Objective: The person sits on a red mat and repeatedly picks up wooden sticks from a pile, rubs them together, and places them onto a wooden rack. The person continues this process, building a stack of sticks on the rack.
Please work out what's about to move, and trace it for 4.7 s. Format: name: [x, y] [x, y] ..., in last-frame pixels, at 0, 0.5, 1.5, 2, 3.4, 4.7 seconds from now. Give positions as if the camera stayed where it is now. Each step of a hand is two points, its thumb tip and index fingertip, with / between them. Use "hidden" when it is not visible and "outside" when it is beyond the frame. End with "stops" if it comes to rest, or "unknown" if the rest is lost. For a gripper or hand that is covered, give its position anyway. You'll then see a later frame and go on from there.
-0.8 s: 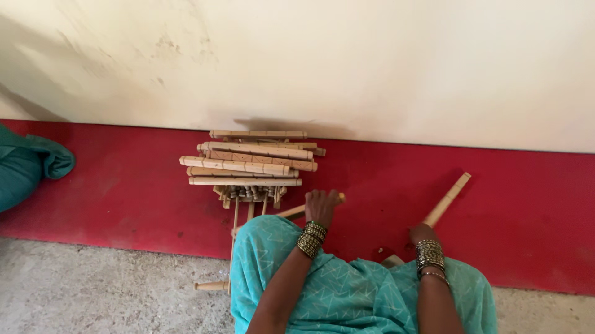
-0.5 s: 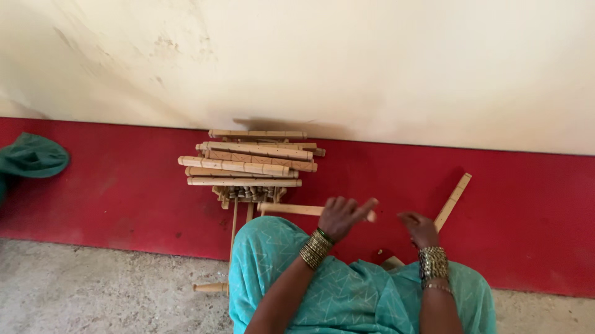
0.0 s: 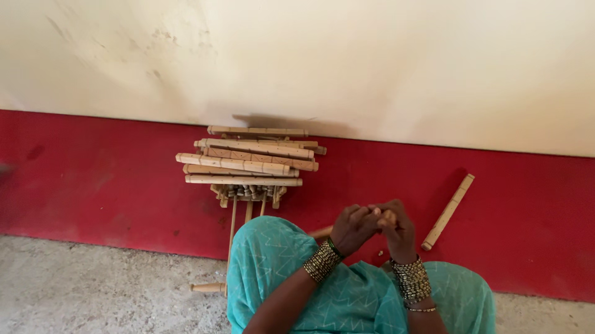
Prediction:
tan wooden stick: [342, 226] [396, 223] [460, 211] [449, 217] stops
pale notched wooden stick: [244, 180] [244, 180] [244, 180] [244, 180] [244, 182] [330, 166]
left hand: [375, 226]/[380, 209] [377, 249]/[380, 224] [352, 261]/[352, 242] [308, 184]/[302, 178] [253, 166]/[256, 170] [338, 193]/[344, 189]
right hand: [381, 219]/[377, 211] [386, 211]/[386, 214] [441, 228]/[450, 235] [411, 219]/[414, 215] [384, 233]/[392, 221] [379, 204]/[378, 207]

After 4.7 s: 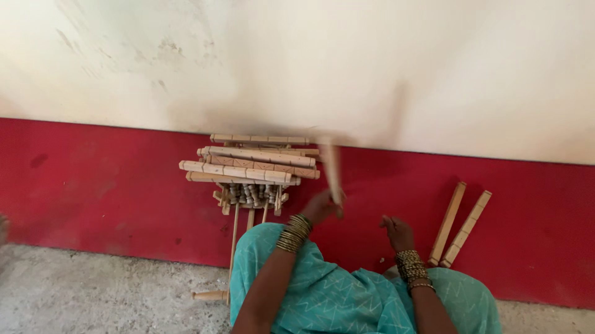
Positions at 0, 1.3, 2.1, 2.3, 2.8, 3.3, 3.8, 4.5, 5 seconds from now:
pale notched wooden stick: [466, 229] [466, 229] [466, 229] [466, 229] [466, 229] [466, 229] [466, 229] [434, 205] [432, 204]
tan wooden stick: [447, 224] [447, 224] [447, 224] [447, 224] [447, 224] [447, 224] [447, 224] [426, 206] [424, 210]
pale notched wooden stick: [331, 174] [375, 196] [453, 212] [451, 212] [431, 209] [431, 211] [431, 211] [419, 201] [410, 207]
left hand: [339, 201]/[345, 197] [346, 229]/[343, 222] [264, 175]/[270, 175] [261, 172]/[270, 176] [280, 180]/[278, 179] [279, 186]/[272, 185] [299, 192]/[289, 190] [341, 214]/[337, 209] [344, 216]/[343, 213]
right hand: [380, 212]/[379, 215] [365, 219]/[372, 230] [405, 225]/[413, 228] [401, 225]/[407, 227] [376, 235]/[386, 224] [419, 225]/[434, 227] [404, 231]/[445, 223] [401, 228]/[432, 214] [383, 247]/[390, 241]

